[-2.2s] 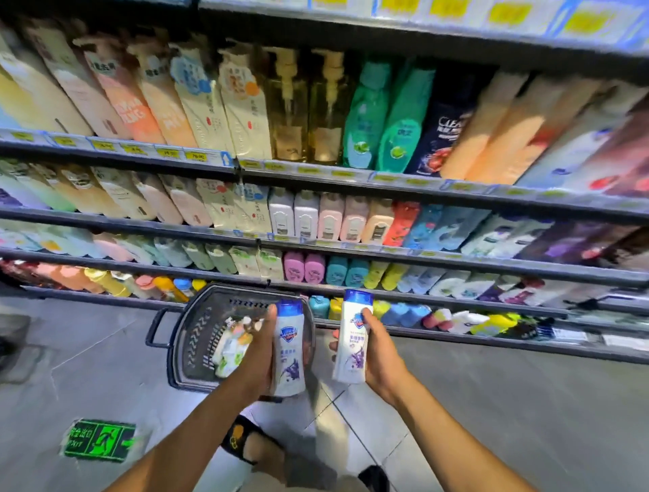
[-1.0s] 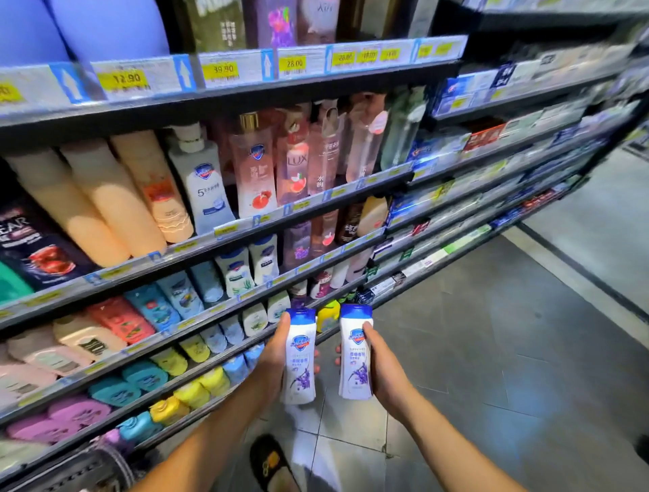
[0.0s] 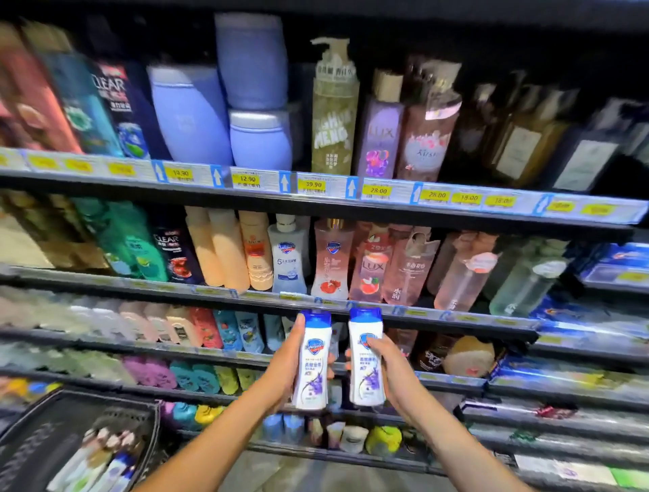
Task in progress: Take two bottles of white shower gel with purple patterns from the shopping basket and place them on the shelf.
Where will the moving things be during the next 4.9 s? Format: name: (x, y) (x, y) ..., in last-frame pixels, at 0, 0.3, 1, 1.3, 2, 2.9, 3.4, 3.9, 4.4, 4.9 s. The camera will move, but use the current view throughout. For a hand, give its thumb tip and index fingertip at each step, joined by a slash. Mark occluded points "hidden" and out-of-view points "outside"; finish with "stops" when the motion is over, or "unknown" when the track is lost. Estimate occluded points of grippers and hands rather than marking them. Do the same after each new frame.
white shower gel bottle with purple pattern: (366, 357) (370, 265) (384, 30) outside outside outside outside stops
white shower gel bottle with purple pattern: (313, 360) (307, 273) outside outside outside outside outside outside outside outside
left hand: (305, 314)/(331, 344) (297, 224)/(331, 254) outside outside outside outside outside outside outside outside
right hand: (360, 340)/(358, 340) (366, 261)/(356, 248) outside outside outside outside outside outside outside outside

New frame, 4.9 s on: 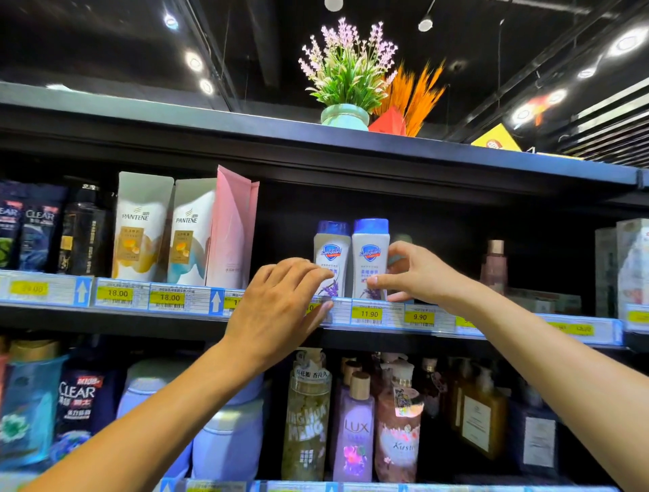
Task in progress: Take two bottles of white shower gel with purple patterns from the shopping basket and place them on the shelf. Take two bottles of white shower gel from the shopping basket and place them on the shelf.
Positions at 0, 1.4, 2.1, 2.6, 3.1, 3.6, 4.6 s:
left hand: (325, 302)/(323, 273) (323, 300)/(321, 279) (329, 317)/(321, 292) (222, 444)/(211, 400) outside unknown
right hand: (369, 283)/(375, 261) (364, 280)/(371, 260) (390, 286)/(393, 285) (291, 400)/(287, 368) outside unknown

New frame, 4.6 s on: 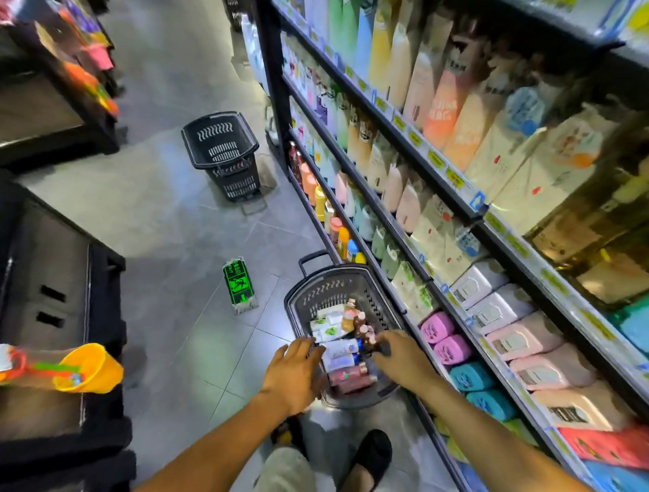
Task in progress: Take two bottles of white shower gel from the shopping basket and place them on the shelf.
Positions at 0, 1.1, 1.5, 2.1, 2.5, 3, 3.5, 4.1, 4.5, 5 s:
white shower gel bottle with blue swirl: (342, 348) (342, 348) (342, 348) (369, 372) (368, 371) (365, 369) (359, 338) (353, 279) (396, 324) outside
white shower gel bottle with blue swirl: (342, 362) (342, 362) (342, 362) (342, 362) (342, 362) (346, 357) (327, 323) (308, 256) (353, 282) outside
left hand: (320, 389)/(316, 370) (317, 342)/(320, 333) (317, 341)/(319, 335) (342, 370)/(341, 356) (351, 369)/(344, 358) (350, 363)/(344, 360) (336, 323)/(334, 321) (328, 254)/(327, 258) (372, 242)/(375, 293) outside
right hand: (374, 359)/(375, 345) (338, 350)/(339, 354) (341, 337)/(341, 350) (366, 358)/(368, 369) (364, 356)/(366, 369) (360, 354)/(365, 363) (344, 335)/(349, 334) (346, 257)/(349, 260) (446, 305)/(394, 299) outside

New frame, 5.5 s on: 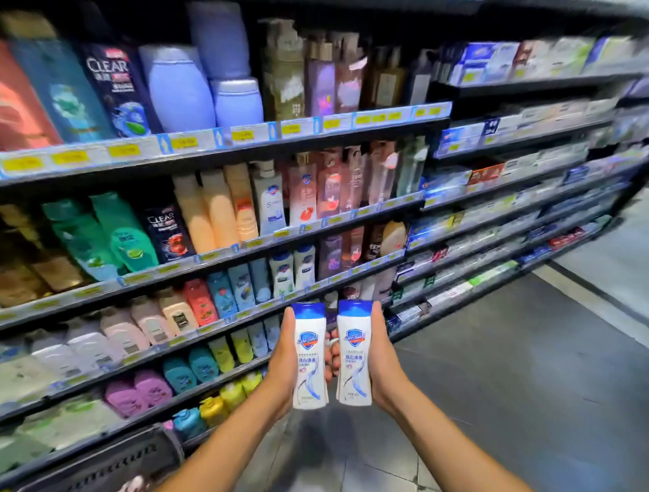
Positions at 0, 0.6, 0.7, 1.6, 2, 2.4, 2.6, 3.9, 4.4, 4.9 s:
white shower gel bottle with blue swirl: (354, 353) (406, 282) (404, 266) (351, 186) (356, 114) (352, 1) outside outside outside outside
white shower gel bottle with blue swirl: (309, 356) (361, 288) (363, 276) (320, 205) (319, 131) (314, 7) outside outside outside outside
left hand: (297, 304)/(337, 339) (354, 241)/(378, 272) (354, 231)/(377, 261) (308, 162)/(340, 178) (308, 76)/(343, 104) outside outside outside outside outside
right hand: (375, 300)/(337, 338) (422, 243)/(395, 270) (420, 232)/(394, 258) (356, 142)/(334, 179) (365, 60)/(340, 103) outside outside outside outside outside

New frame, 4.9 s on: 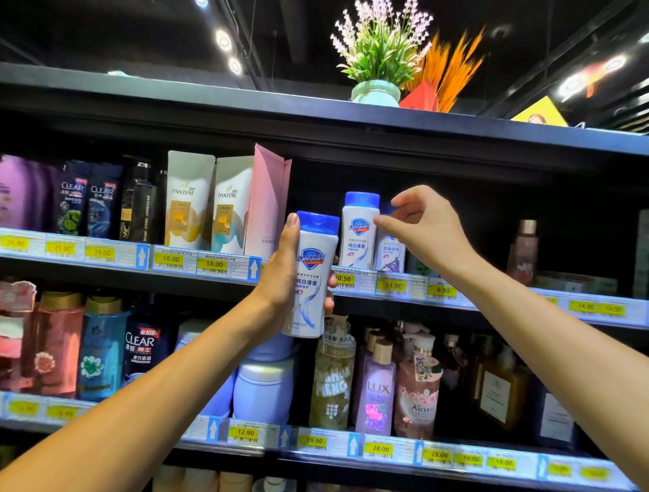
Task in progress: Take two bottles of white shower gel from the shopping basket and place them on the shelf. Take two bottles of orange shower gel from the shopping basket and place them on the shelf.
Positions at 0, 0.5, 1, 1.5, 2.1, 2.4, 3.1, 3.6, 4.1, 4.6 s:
white shower gel bottle with blue swirl: (310, 275) (377, 267) (415, 210) (398, 236) (398, 236) (397, 236) (397, 236) hidden hidden hidden
left hand: (301, 215)/(342, 263) (369, 202)/(407, 237) (338, 245)/(336, 238) (348, 254)/(354, 240) (350, 258)/(355, 245) (353, 270)/(358, 252) outside/(234, 471) unknown
right hand: (375, 218)/(392, 205) (381, 242)/(390, 216) (418, 187)/(432, 167) (398, 220)/(409, 197) (401, 233)/(413, 195) (408, 253)/(421, 205) (300, 483)/(296, 437) outside unknown

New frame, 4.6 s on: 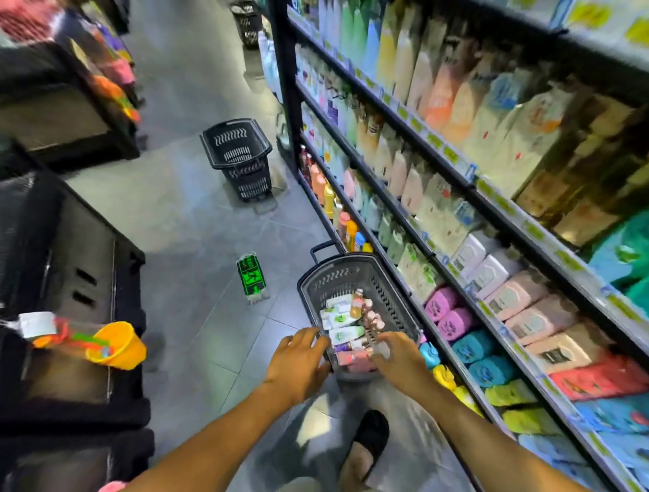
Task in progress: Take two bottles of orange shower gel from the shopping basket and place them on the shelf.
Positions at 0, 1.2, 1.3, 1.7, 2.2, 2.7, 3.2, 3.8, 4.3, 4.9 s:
amber-orange shower gel bottle with pale cap: hidden (375, 314) (375, 314) (375, 314) (377, 316) (360, 297) (340, 292) (339, 286) (340, 259) (344, 180)
pinkish-orange shower gel bottle with pale cap: hidden (369, 314) (369, 314) (369, 314) (369, 314) (369, 314) (369, 314) (370, 315) (367, 285) (376, 200)
left hand: (322, 372)/(322, 349) (342, 289)/(345, 284) (343, 295)/(346, 289) (349, 309)/(351, 303) (353, 305)/(353, 306) (351, 320)/(353, 312) (338, 310)/(333, 304) (338, 306)/(334, 299) (341, 281)/(336, 277) (348, 204)/(354, 202)
right hand: (373, 361)/(377, 344) (375, 312)/(378, 310) (373, 319)/(378, 317) (371, 329)/(379, 338) (372, 323)/(380, 332) (352, 310)/(360, 308) (363, 323)/(370, 323) (365, 312)/(375, 318) (364, 289)/(373, 288) (380, 194)/(383, 200)

